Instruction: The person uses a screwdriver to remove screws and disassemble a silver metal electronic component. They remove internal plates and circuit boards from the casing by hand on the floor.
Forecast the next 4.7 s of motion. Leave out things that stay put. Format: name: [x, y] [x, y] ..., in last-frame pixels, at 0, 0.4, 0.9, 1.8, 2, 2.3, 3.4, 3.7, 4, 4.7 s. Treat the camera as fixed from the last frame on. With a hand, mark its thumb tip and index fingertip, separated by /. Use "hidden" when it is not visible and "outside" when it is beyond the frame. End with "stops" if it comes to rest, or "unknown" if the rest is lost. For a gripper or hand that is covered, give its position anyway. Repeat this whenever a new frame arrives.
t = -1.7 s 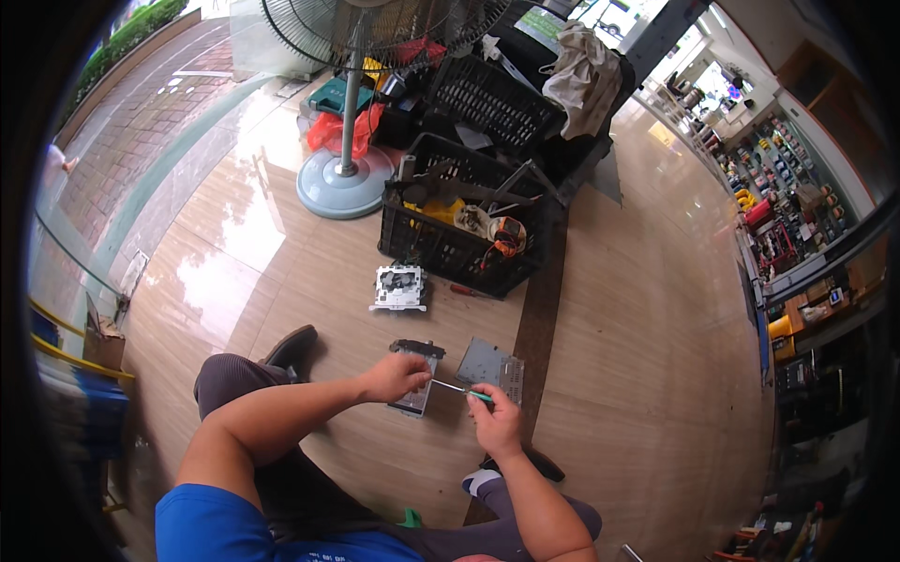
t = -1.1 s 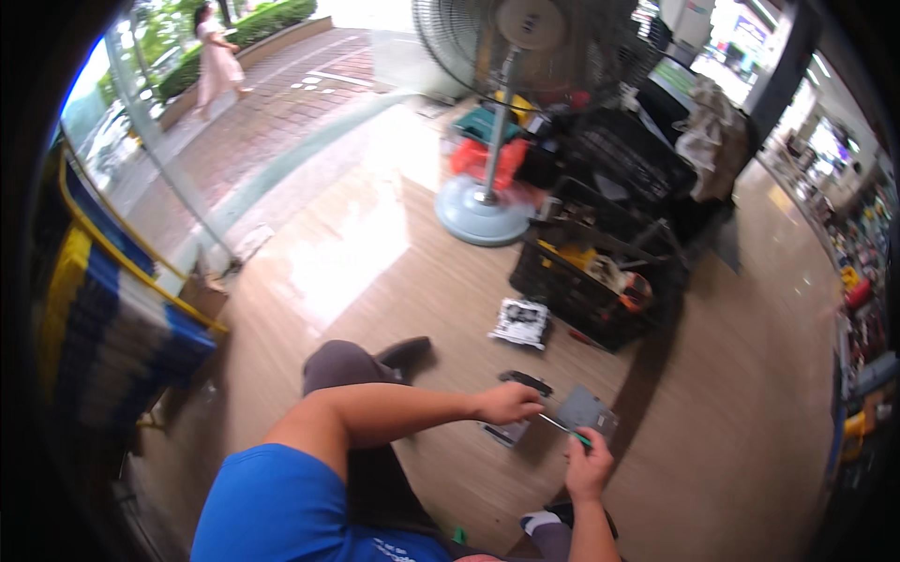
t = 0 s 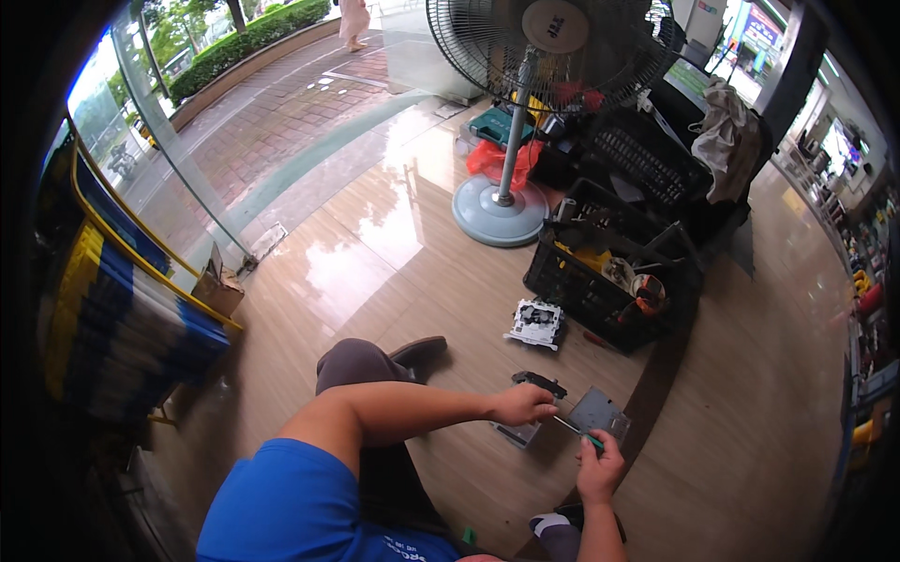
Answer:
green-handled screwdriver: [582, 433] [581, 433] [582, 432] [580, 431] [584, 429] [580, 426] [612, 416] [595, 408] [603, 405] [600, 402]
left hand: [557, 410]/[544, 416] [552, 414]/[546, 415] [552, 411]/[548, 413] [551, 393]/[546, 407] [548, 389]/[543, 401] [548, 391]/[542, 401] [561, 393]/[554, 405] [574, 398]/[567, 410] [585, 391]/[580, 408] [586, 383]/[584, 400]
right hand: [585, 439]/[589, 434] [585, 440]/[589, 434] [586, 441]/[590, 434] [582, 440]/[585, 432] [585, 439]/[589, 431] [582, 436]/[586, 428] [624, 404]/[619, 403] [581, 404]/[584, 402] [586, 397]/[589, 396] [587, 394]/[591, 393]

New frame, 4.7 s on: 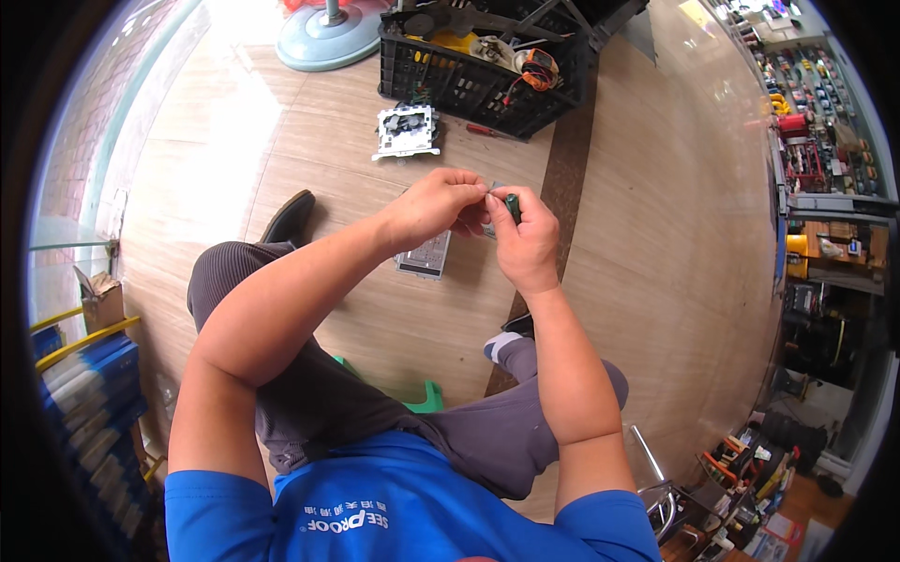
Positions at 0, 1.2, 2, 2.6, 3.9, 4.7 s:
green-handled screwdriver: [510, 207] [512, 254] hidden hidden hidden [463, 246]
left hand: [484, 185]/[488, 207] [504, 207]/[496, 198] [437, 201]/[436, 182] [415, 228]/[409, 207] [484, 226]/[491, 219] outside/[542, 507]
right hand: [490, 199]/[494, 196] [510, 216]/[509, 220] [508, 237]/[512, 242] [544, 218]/[546, 227] [451, 249]/[450, 233] [465, 258]/[464, 243]

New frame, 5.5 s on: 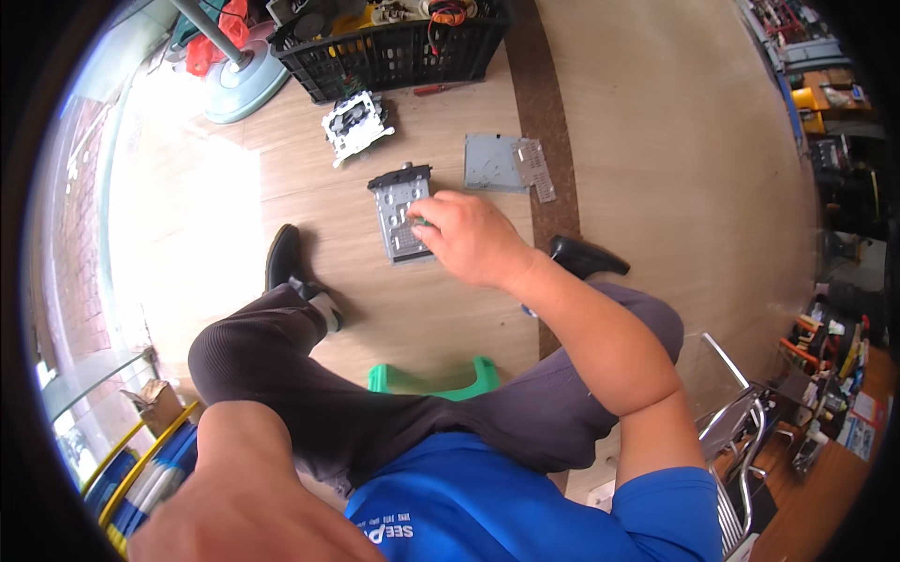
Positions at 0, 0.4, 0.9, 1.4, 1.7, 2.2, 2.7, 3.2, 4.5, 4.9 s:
green-handled screwdriver: [420, 221] [429, 197] [431, 206] [431, 209] [441, 208] [458, 203] [445, 204] [440, 190] [429, 198] [410, 190]
right hand: [420, 227]/[418, 212] [424, 204]/[421, 191] [435, 214]/[429, 199] [430, 219]/[424, 200] [442, 216]/[435, 197] [458, 211]/[452, 191] [441, 215]/[435, 193] [444, 201]/[440, 184] [429, 208]/[426, 187] [426, 197]/[426, 179]

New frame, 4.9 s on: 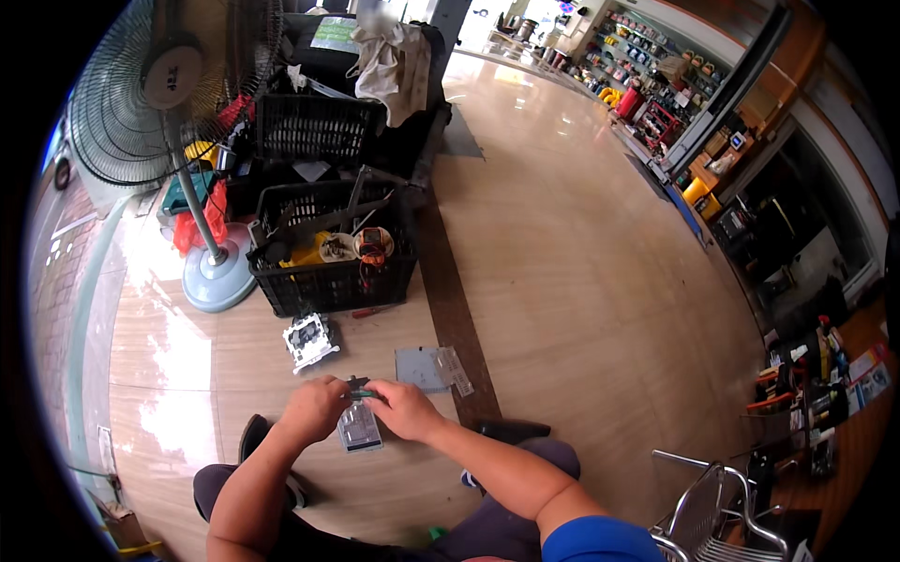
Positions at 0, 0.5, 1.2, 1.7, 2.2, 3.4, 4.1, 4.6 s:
left hand: [348, 403]/[344, 397] [348, 408]/[344, 399] [347, 412]/[340, 402] [345, 411]/[338, 397] [347, 414]/[339, 401] [347, 411]/[342, 406] [341, 408]/[335, 395] [291, 375]/[284, 347]
right hand: [368, 399]/[367, 388] [364, 406]/[361, 392] [362, 410]/[359, 394] [361, 407]/[361, 396] [360, 410]/[358, 397] [364, 412]/[360, 397] [364, 405]/[362, 392] [373, 411]/[375, 405]

